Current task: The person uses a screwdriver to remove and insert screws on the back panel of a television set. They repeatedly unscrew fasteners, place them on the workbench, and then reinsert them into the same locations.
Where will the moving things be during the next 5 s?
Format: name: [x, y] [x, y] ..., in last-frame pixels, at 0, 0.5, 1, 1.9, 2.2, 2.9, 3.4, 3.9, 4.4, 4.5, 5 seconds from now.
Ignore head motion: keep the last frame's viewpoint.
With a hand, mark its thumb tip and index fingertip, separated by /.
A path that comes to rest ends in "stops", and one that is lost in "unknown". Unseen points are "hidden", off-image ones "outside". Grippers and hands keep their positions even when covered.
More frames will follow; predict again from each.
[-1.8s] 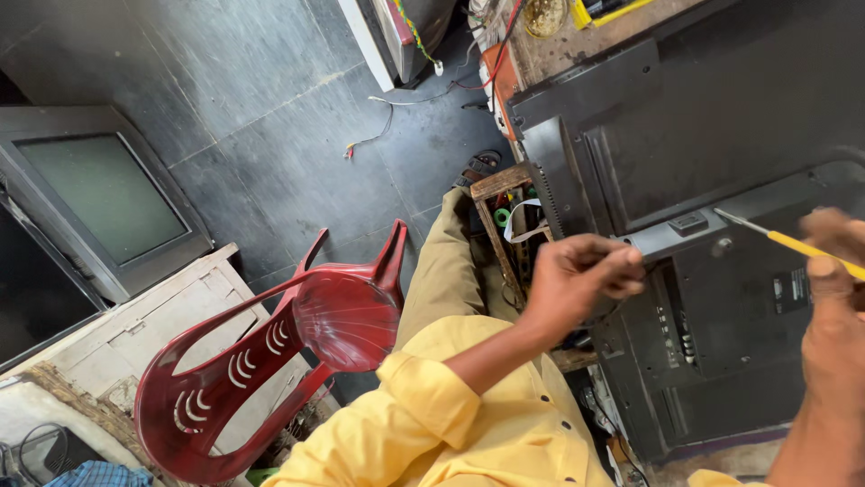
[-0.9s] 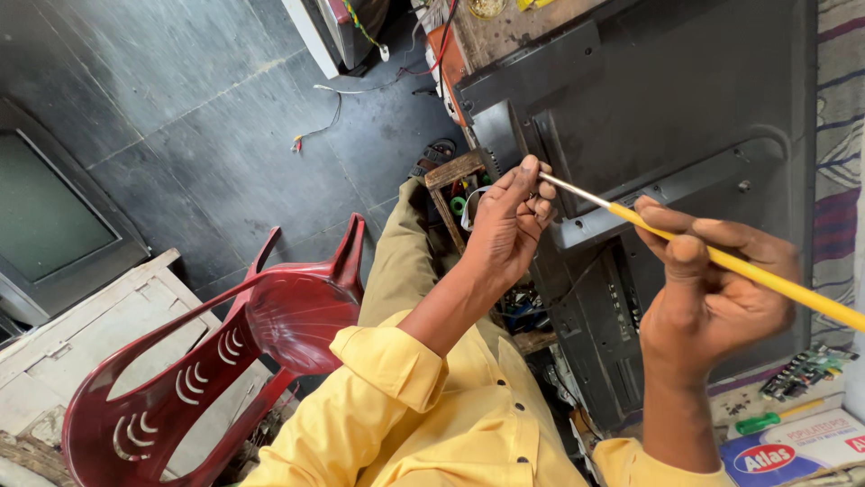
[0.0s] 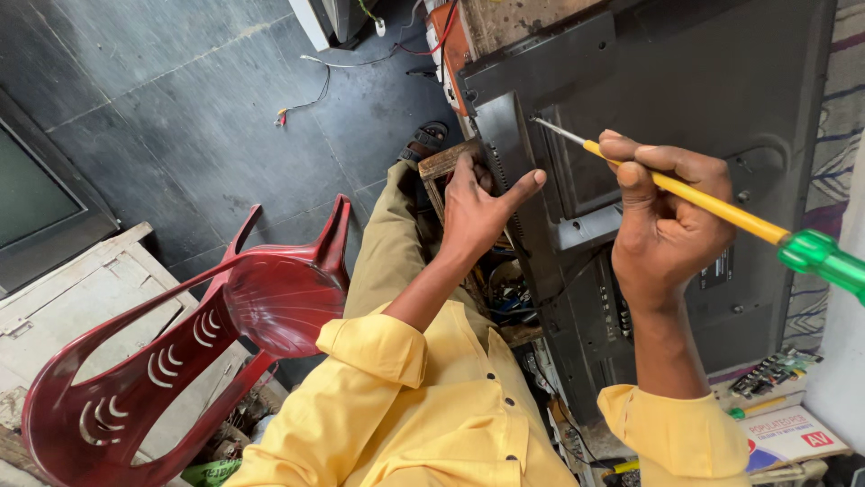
long screwdriver with yellow shaft and green handle: [723, 210] [711, 201] [697, 206] [717, 232] [721, 260] [722, 270] [726, 264] [721, 248] [709, 193] [706, 189] [693, 203]
small screw: [535, 120] [533, 115] [526, 114] [525, 127] [523, 161] [525, 164] [533, 161] [533, 144] [528, 108] stops
left hand: [542, 180]/[488, 174] [542, 179]/[489, 171] [541, 178]/[488, 165] [485, 151]/[500, 172] [507, 145]/[534, 162] [510, 147]/[523, 157] [517, 148]/[525, 163] [509, 149]/[525, 179] [536, 171]/[489, 162] [536, 168]/[489, 154] [537, 172]/[486, 166]
right hand: [626, 158]/[654, 151] [613, 152]/[638, 146] [600, 153]/[623, 147] [642, 186]/[670, 186] [670, 225]/[697, 226] [663, 226]/[688, 231] [675, 224]/[698, 227] [663, 206]/[684, 208] [620, 146]/[644, 142] [616, 144]/[642, 140] [588, 149]/[613, 145]

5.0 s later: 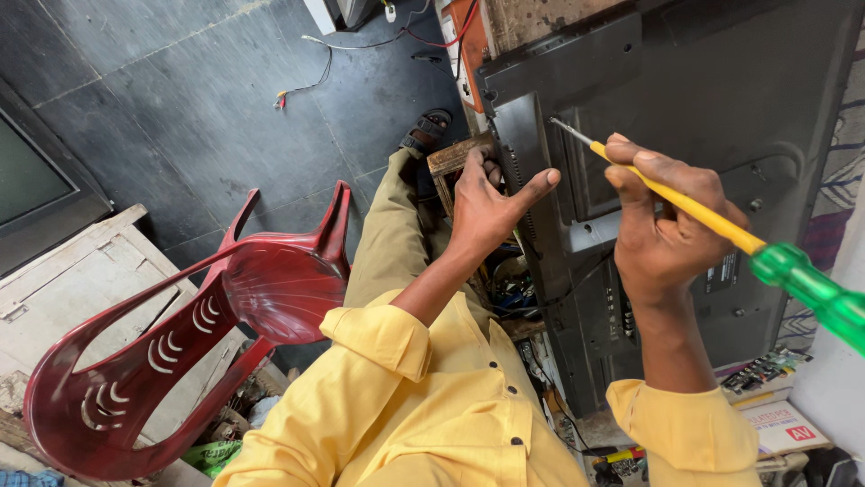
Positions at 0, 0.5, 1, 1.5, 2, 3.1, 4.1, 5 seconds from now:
long screwdriver with yellow shaft and green handle: [723, 227] [718, 201] [725, 187] [745, 195] [762, 196] [756, 146] [754, 156] [755, 147]
left hand: [556, 179]/[501, 168] [553, 178]/[498, 164] [551, 178]/[499, 162] [556, 177]/[496, 150] [589, 147]/[596, 126] [561, 173]/[518, 166] [562, 174]/[514, 172] [552, 223]/[514, 180]
right hand: [617, 165]/[643, 162] [602, 148]/[628, 135] [604, 133]/[631, 129] [609, 145]/[620, 131] [600, 182]/[638, 146] outside outside outside/[857, 147]

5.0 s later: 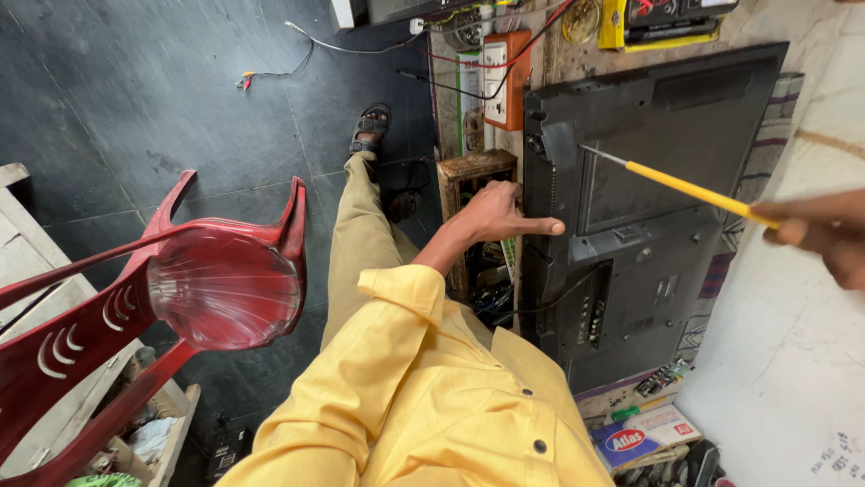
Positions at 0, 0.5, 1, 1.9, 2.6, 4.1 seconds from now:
long screwdriver with yellow shaft and green handle: [705, 196] [711, 184] [715, 191] [724, 206] [754, 201] [756, 226]
left hand: [561, 234]/[519, 196] [533, 258]/[527, 251] [560, 275]/[525, 250] [559, 271]/[523, 254] [572, 228]/[532, 217] [573, 205]/[530, 182]

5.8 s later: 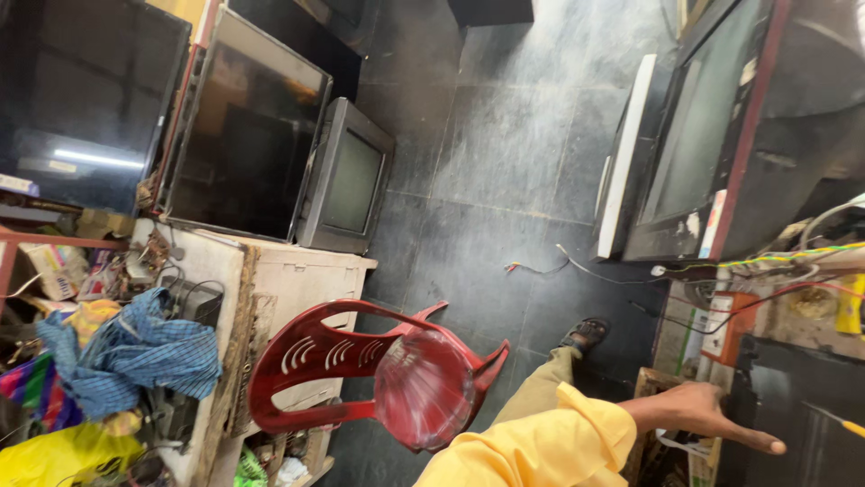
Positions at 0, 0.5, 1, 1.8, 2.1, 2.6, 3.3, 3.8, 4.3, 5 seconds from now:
long screwdriver with yellow shaft and green handle: [849, 425] outside outside outside outside outside outside outside [864, 427] [849, 427]
small screw: hidden hidden hidden [729, 396] [719, 392] [718, 393] [747, 359] [732, 347] [730, 347] hidden
left hand: [794, 455]/[725, 428] [792, 458]/[712, 440] [709, 395]/[733, 381] [707, 376]/[712, 384] [704, 366]/[710, 392] [713, 371]/[717, 399] [772, 410]/[724, 368] [785, 407]/[735, 363] [786, 407]/[735, 364] [802, 432]/[813, 387]

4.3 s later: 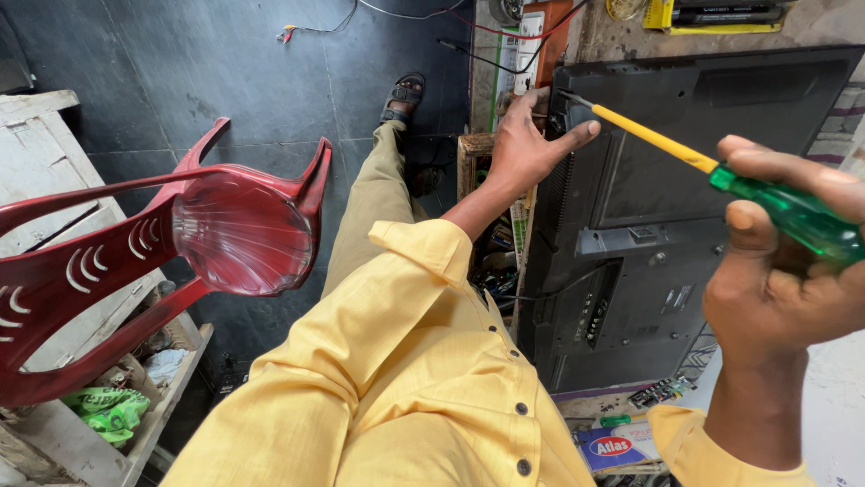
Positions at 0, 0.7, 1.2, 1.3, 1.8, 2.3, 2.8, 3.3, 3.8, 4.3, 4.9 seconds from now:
long screwdriver with yellow shaft and green handle: [705, 164] [701, 179] [693, 163] [703, 163] [703, 148] [695, 148] [678, 143] [670, 137] [676, 134] [665, 129] [688, 158]
left hand: [595, 131]/[546, 93] [618, 167]/[637, 111] [633, 155]/[647, 141] [642, 151]/[651, 136] [647, 151]/[647, 128] [610, 141]/[545, 83] [606, 138]/[543, 82] [603, 141]/[549, 93] [604, 141]/[546, 87] [604, 140]/[545, 88] [611, 142]/[550, 86]
right hand: [738, 199]/[758, 182] [678, 194]/[797, 186] [750, 216]/[784, 205] [745, 208]/[784, 200] [759, 203]/[789, 179] [784, 230]/[744, 170] [747, 198]/[723, 154] [727, 198]/[706, 152] [771, 207]/[704, 155] [751, 191]/[701, 143] [774, 240]/[753, 195]

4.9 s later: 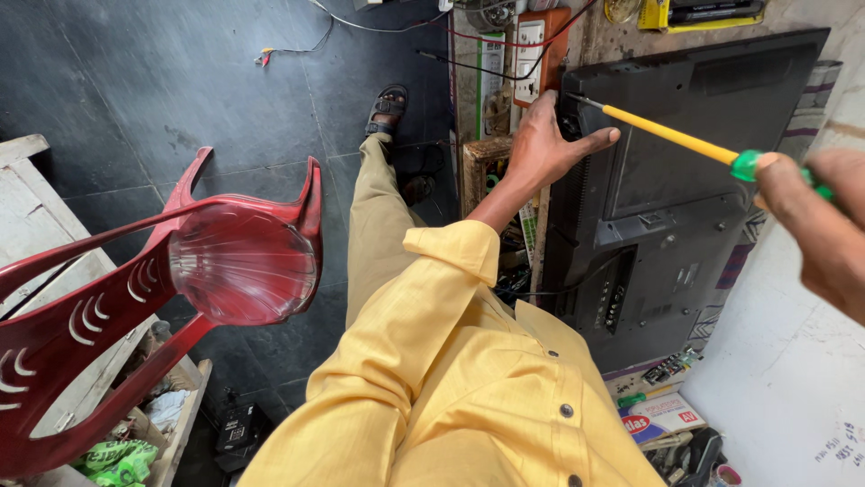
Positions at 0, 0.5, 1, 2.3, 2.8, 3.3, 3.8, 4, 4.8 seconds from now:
long screwdriver with yellow shaft and green handle: [703, 147] [710, 141] [717, 138] [737, 145] [739, 135] [750, 141] [756, 138] [766, 149] [858, 434]
left hand: [620, 138]/[549, 89] [611, 141]/[544, 93] [614, 138]/[545, 90] [612, 137]/[543, 92] [601, 167]/[555, 96] [600, 165]/[556, 95] [600, 168]/[559, 102] [603, 167]/[564, 102] [558, 244]/[513, 245]
right hand: [795, 217]/[771, 177] [802, 184]/[801, 160] [789, 188]/[807, 163] [755, 174]/[842, 132] [733, 164]/[850, 139] [744, 164]/[837, 153] [758, 162]/[816, 150] [775, 161]/[823, 163] outside

